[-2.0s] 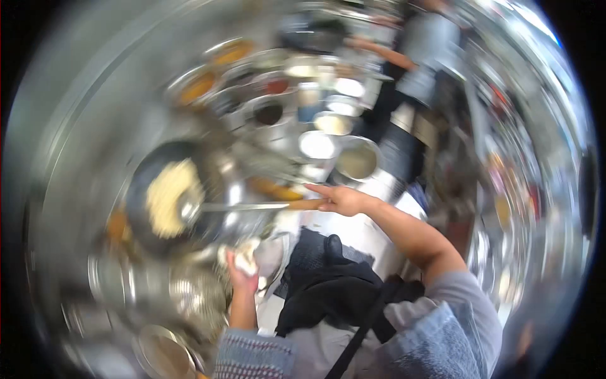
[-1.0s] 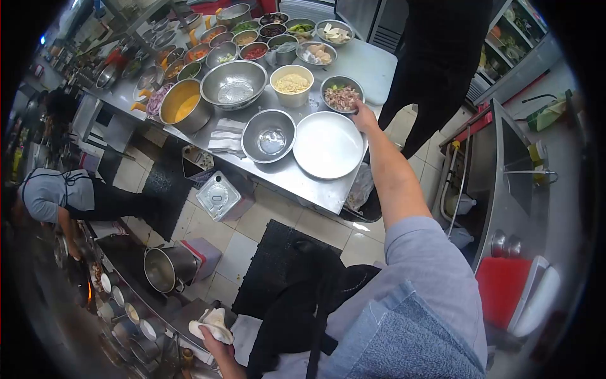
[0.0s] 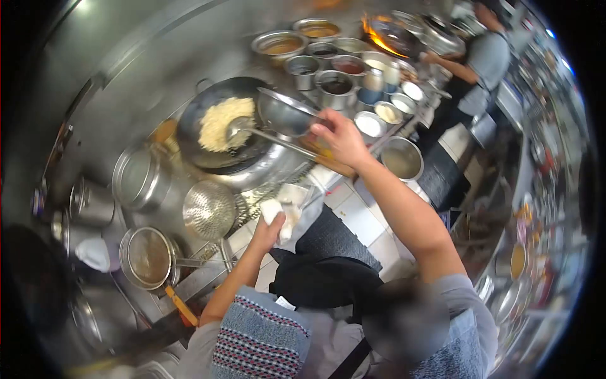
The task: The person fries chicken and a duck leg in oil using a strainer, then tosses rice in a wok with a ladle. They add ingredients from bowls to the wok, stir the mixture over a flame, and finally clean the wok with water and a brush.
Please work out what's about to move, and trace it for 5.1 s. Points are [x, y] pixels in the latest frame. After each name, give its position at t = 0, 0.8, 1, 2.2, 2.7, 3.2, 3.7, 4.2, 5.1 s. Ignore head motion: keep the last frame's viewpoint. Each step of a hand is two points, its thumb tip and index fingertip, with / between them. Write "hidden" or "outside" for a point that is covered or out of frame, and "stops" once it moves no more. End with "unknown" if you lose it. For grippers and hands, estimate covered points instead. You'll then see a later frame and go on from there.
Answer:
black wok: [227, 123] [227, 123] [227, 123] [227, 123] [227, 123] [227, 123] [240, 139] [225, 133] [229, 124]
steel ladle with wooden handle: [286, 144] [286, 144] [286, 144] [286, 144] [286, 144] [283, 131] [248, 26] [246, 57] [196, 77]
small steel ingredient bowl: [287, 112] [215, 92] [265, 58] [471, 374] hidden hidden hidden hidden hidden
folded white cloth: [277, 216] [207, 203] [237, 189] [414, 278] [297, 215] [249, 188] [258, 172] [244, 175] [248, 164]
left hand: [280, 211]/[281, 208] [203, 198]/[210, 199] [238, 186]/[242, 184] [422, 281]/[416, 272] [304, 210]/[298, 204] [232, 176]/[248, 174] [253, 158]/[255, 156] [247, 167]/[248, 166] [248, 156]/[250, 156]
right hand: [314, 126]/[316, 125] [245, 79]/[239, 91] [297, 63]/[286, 74] [465, 372]/[468, 375] [442, 209]/[443, 184] [289, 142]/[282, 143] outside [190, 3]/outside [142, 71]/[152, 64]

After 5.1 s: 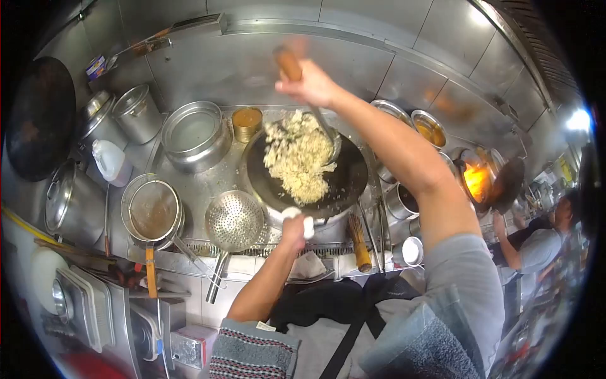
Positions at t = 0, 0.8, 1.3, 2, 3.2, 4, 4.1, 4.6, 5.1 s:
black wok: [307, 169] [306, 163] [306, 194] [304, 175] [308, 164] stops
steel ladle with wooden handle: [313, 109] [333, 126] [388, 116] [337, 140] [376, 181] [348, 191] [347, 199] [344, 203] [342, 204]
folded white cloth: [299, 221] [302, 216] [312, 251] [295, 238] [256, 253] [285, 247] [281, 253] [290, 245] [303, 216]
left hand: [304, 214]/[306, 215] [302, 203]/[304, 205] [312, 236]/[313, 233] [302, 238]/[302, 234] [272, 255]/[260, 246] [279, 234]/[287, 237] [276, 241]/[283, 242] [283, 232]/[292, 236] [307, 203]/[311, 206]
right hand: [280, 77]/[293, 78] [334, 112]/[340, 116] [435, 57]/[434, 63] [360, 79]/[367, 88] [408, 216]/[389, 200] [379, 230]/[370, 206] [380, 232]/[370, 211] [373, 225]/[364, 206] [391, 241]/[371, 215]

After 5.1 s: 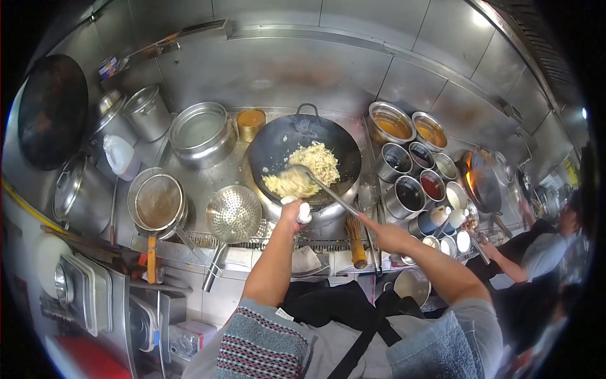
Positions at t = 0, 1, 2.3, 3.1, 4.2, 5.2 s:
black wok: [305, 159] [305, 172] [303, 158] [303, 158] [303, 158] [311, 170]
steel ladle with wooden handle: [336, 197] [368, 211] [343, 141] [200, 123] [178, 112] [365, 176]
folded white cloth: [298, 208] [290, 228] [215, 254] [131, 267] [132, 244] [300, 227]
left hand: [302, 196]/[306, 199] [294, 218]/[299, 218] [215, 238]/[221, 240] [128, 261]/[130, 259] [129, 240]/[133, 239] [303, 222]/[307, 222]
right hand: [382, 232]/[362, 206] [419, 247]/[401, 223] [369, 186]/[364, 158] [205, 147]/[206, 125] [181, 115]/[187, 112] [399, 215]/[383, 190]

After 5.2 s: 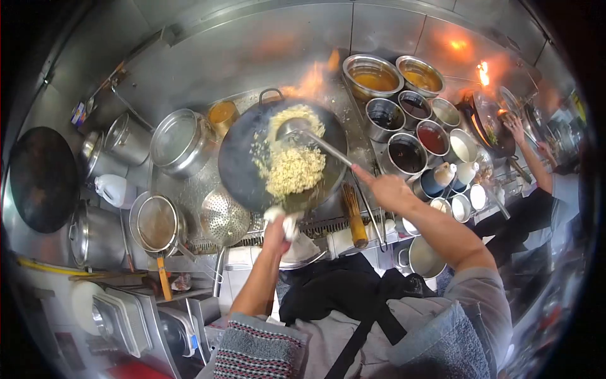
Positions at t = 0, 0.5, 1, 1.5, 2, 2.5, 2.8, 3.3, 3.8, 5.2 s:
black wok: [282, 156] [278, 155] [269, 162] [277, 163] [279, 140] [281, 141] [281, 141] [270, 143] [273, 150] [283, 145]
steel ladle with wooden handle: [336, 154] [326, 185] [329, 180] [328, 164] [324, 162] [305, 140] [313, 147] [321, 130] [330, 183] [359, 192]
folded white cloth: [282, 222] [279, 223] [274, 224] [280, 228] [280, 200] [260, 244] [263, 243] [277, 203] [283, 201] [279, 211]
left hand: [284, 216]/[289, 214] [279, 216]/[281, 213] [273, 218]/[278, 217] [282, 216]/[284, 211] [280, 189]/[283, 191] [256, 234]/[260, 230] [261, 234]/[263, 231] [270, 189]/[284, 193] [284, 190]/[287, 189] [279, 199]/[287, 203]
right hand: [386, 192]/[360, 167] [380, 219]/[353, 194] [380, 222]/[361, 192] [377, 198]/[354, 174] [342, 183]/[331, 167] [331, 156]/[316, 144] [345, 167]/[330, 157] [346, 158]/[334, 134] [375, 216]/[351, 189] [404, 219]/[379, 195]

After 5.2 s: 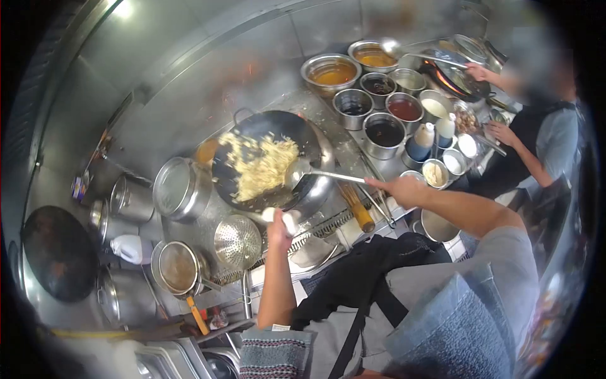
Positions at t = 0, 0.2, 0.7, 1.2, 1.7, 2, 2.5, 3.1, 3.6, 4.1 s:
black wok: [267, 161] [265, 160] [265, 160] [265, 160] [260, 171] [263, 194] [255, 179] [273, 181] [380, 219] [354, 239]
steel ladle with wooden handle: [343, 177] [312, 138] [282, 153] [305, 155] [303, 183] [306, 199] [296, 177] [300, 203] [381, 300] [289, 294]
folded white cloth: [281, 220] [280, 262] [260, 288] [276, 240] [284, 213] [277, 259] [256, 227] [281, 239] [312, 260] [299, 196]
left hand: [277, 208]/[286, 211] [273, 250]/[284, 250] [253, 278]/[258, 276] [263, 230]/[279, 226] [278, 203]/[282, 200] [274, 242]/[276, 239] [255, 219]/[258, 217] [279, 227]/[282, 225] [321, 263]/[324, 258] [309, 206]/[308, 208]
right hand: [393, 187]/[362, 174] [351, 148]/[325, 134] [317, 175]/[301, 166] [322, 167]/[309, 156] [351, 206]/[321, 186] [368, 219]/[331, 201] [349, 208]/[325, 181] [314, 209]/[309, 198] [372, 320]/[387, 294] [265, 293]/[302, 302]

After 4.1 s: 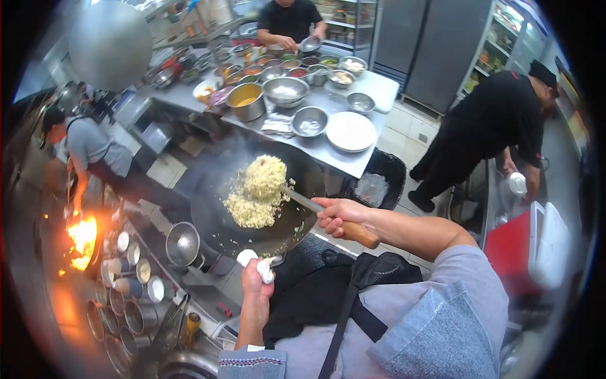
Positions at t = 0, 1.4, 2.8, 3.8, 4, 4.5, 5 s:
black wok: [256, 199] [256, 172] [293, 184] [287, 191] [273, 190] [196, 273] [253, 331]
steel ladle with wooden handle: [308, 203] [343, 192] [346, 163] [397, 114] [398, 117] [393, 93] [280, 242]
folded white cloth: [258, 264] [272, 243] [298, 216] [296, 238] [283, 244] [252, 325] [316, 325]
left hand: [259, 252]/[261, 253] [263, 222]/[267, 219] [300, 209]/[302, 209] [290, 229]/[297, 227] [278, 233]/[284, 231] [244, 315]/[254, 315] [308, 331]/[304, 327]
right hand: [317, 210]/[308, 197] [395, 208]/[373, 183] [366, 168]/[350, 162] [409, 133]/[405, 118] [408, 135]/[405, 120] [408, 120]/[404, 102] [308, 203]/[294, 214]

